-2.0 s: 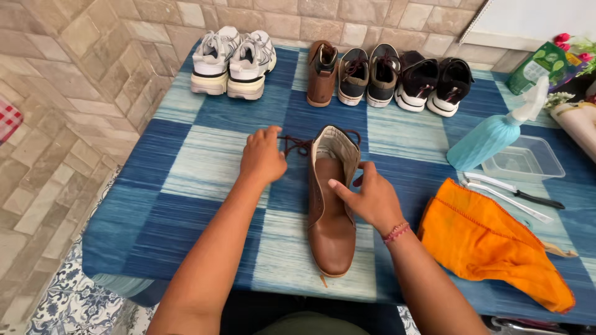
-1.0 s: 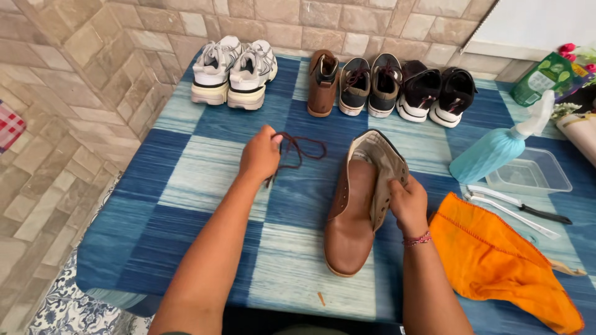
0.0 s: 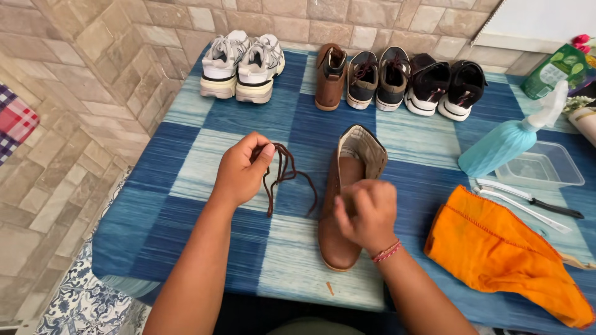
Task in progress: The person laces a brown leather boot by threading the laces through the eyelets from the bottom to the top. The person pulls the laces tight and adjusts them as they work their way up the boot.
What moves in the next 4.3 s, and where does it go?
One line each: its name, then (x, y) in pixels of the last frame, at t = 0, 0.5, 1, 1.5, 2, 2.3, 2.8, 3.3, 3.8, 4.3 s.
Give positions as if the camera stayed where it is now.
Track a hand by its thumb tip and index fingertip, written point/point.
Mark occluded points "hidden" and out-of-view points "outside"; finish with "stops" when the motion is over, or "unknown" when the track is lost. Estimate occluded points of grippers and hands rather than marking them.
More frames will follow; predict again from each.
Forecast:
dark brown shoelace: (281, 173) (269, 177) (266, 180) (285, 193) (295, 191) (287, 195) (282, 206) stops
left hand: (269, 147)/(273, 154) (258, 155)/(257, 153) (257, 156)/(257, 159) (287, 189)/(288, 175) (322, 218)/(322, 212) (331, 220)/(326, 200) (349, 214)/(344, 212) (354, 216)/(354, 211) (354, 218)/(354, 212) (349, 210)/(348, 211)
right hand: (338, 200)/(344, 193) (306, 210)/(308, 213) (294, 220)/(298, 218) (305, 213)/(308, 208) (395, 207)/(394, 205) (387, 218)/(389, 218) (376, 217)/(377, 214) (370, 218)/(372, 217) (366, 216)/(368, 213) (357, 223)/(364, 207)

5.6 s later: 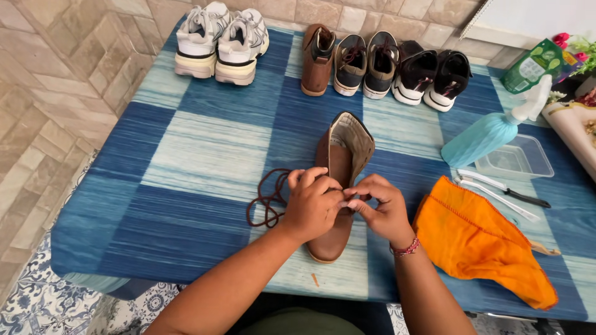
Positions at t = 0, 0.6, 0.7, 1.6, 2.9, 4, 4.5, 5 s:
brown leather boot: (340, 184) (337, 188) (337, 189) (332, 189) (329, 188) (326, 187) (318, 192) (312, 190)
dark brown shoelace: (270, 199) (279, 186) (279, 186) (290, 221) (272, 194) (337, 174) (323, 194) (296, 174)
left hand: (348, 202)/(340, 201) (320, 177)/(321, 179) (313, 173)/(316, 176) (316, 167)/(320, 166) (334, 182)/(332, 182) (334, 213)/(327, 199) (326, 188)/(317, 187) (272, 138)/(274, 152)
right hand: (344, 203)/(346, 193) (340, 210)/(344, 200) (346, 204)/(345, 200) (336, 200)/(336, 196) (338, 194)/(341, 193) (347, 175)/(348, 181) (331, 213)/(337, 204) (357, 191)/(343, 200)

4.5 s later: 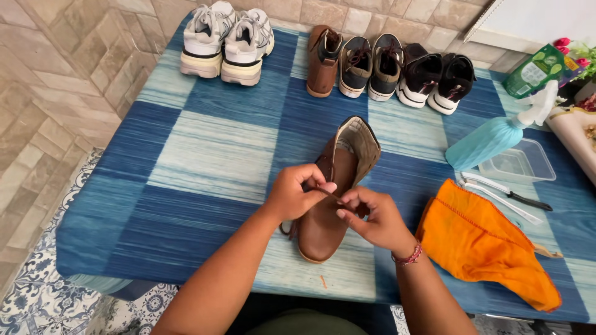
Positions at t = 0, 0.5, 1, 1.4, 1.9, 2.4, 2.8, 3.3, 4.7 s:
dark brown shoelace: (331, 195) (303, 175) (314, 194) (315, 188) (320, 185) (319, 209) (310, 196) (283, 210) (295, 213)
left hand: (333, 189)/(324, 188) (279, 138)/(281, 153) (319, 169)/(310, 181) (280, 147)/(295, 167) (233, 139)/(259, 158) (278, 203)/(293, 189) (255, 164)/(268, 151) (317, 178)/(321, 166) (312, 198)/(315, 196)
right hand: (338, 214)/(345, 205) (365, 192)/(350, 201) (311, 200)/(312, 191) (361, 178)/(358, 168) (429, 157)/(424, 152) (432, 149)/(434, 148) (353, 155)/(360, 148) (318, 176)/(321, 175) (334, 194)/(331, 190)

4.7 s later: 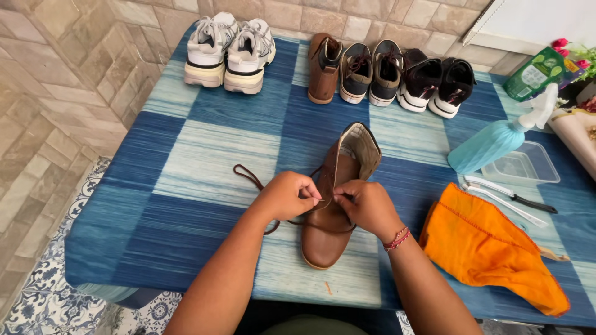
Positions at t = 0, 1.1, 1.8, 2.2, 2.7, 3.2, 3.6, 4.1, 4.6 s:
dark brown shoelace: (298, 219) (302, 212) (310, 218) (320, 214) (333, 200) (337, 198) (337, 197) (342, 197) (352, 191)
left hand: (315, 203)/(318, 201) (325, 207)/(322, 205) (329, 209)/(326, 198) (340, 197)/(334, 193) (341, 192)/(335, 192) (346, 195)/(340, 189) (341, 193)/(336, 194) stops
right hand: (337, 200)/(334, 196) (331, 206)/(330, 199) (351, 191)/(350, 186) (348, 182)/(350, 182) (340, 191)/(340, 188) (356, 183)/(358, 182) (340, 191)/(342, 184) (346, 194)/(355, 164) (369, 176)/(366, 175)

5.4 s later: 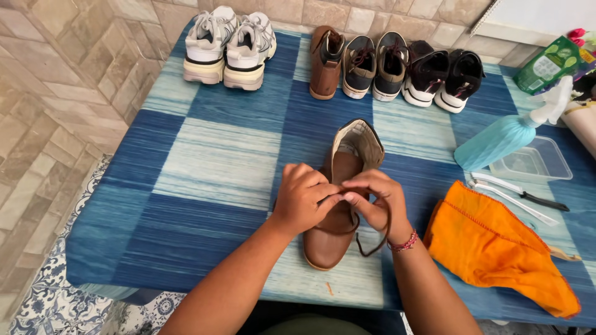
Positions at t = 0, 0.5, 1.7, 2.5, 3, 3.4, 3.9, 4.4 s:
dark brown shoelace: (356, 209) (353, 215) (334, 205) (338, 204) (347, 203) (348, 206) (341, 214) (336, 211)
left hand: (343, 195)/(337, 194) (345, 194)/(335, 194) (303, 171)/(305, 164) (293, 145)/(286, 135) (344, 198)/(337, 192) (342, 202)/(336, 198) (339, 207)/(338, 191) (328, 175)/(324, 180)
right hand: (342, 194)/(343, 183) (349, 189)/(354, 177) (363, 177)/(365, 174) (387, 167)/(392, 163) (391, 166)/(399, 163) (398, 172)/(391, 158) (343, 199)/(341, 189) (347, 194)/(346, 195)

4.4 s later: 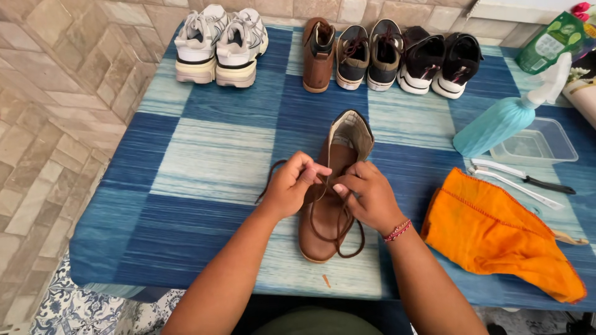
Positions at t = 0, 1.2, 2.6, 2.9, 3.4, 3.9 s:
dark brown shoelace: (326, 203) (334, 191) (332, 190) (332, 190) (348, 170) (364, 149)
left hand: (315, 167)/(313, 173) (311, 167)/(307, 175) (279, 148)/(281, 154) (321, 153)/(316, 152) (376, 146)/(365, 100) (366, 149)/(367, 148)
right hand: (335, 186)/(335, 187) (406, 161)/(386, 156) (406, 168)/(387, 153) (401, 162)/(369, 158) (355, 146)/(350, 145) (394, 108)/(387, 87)

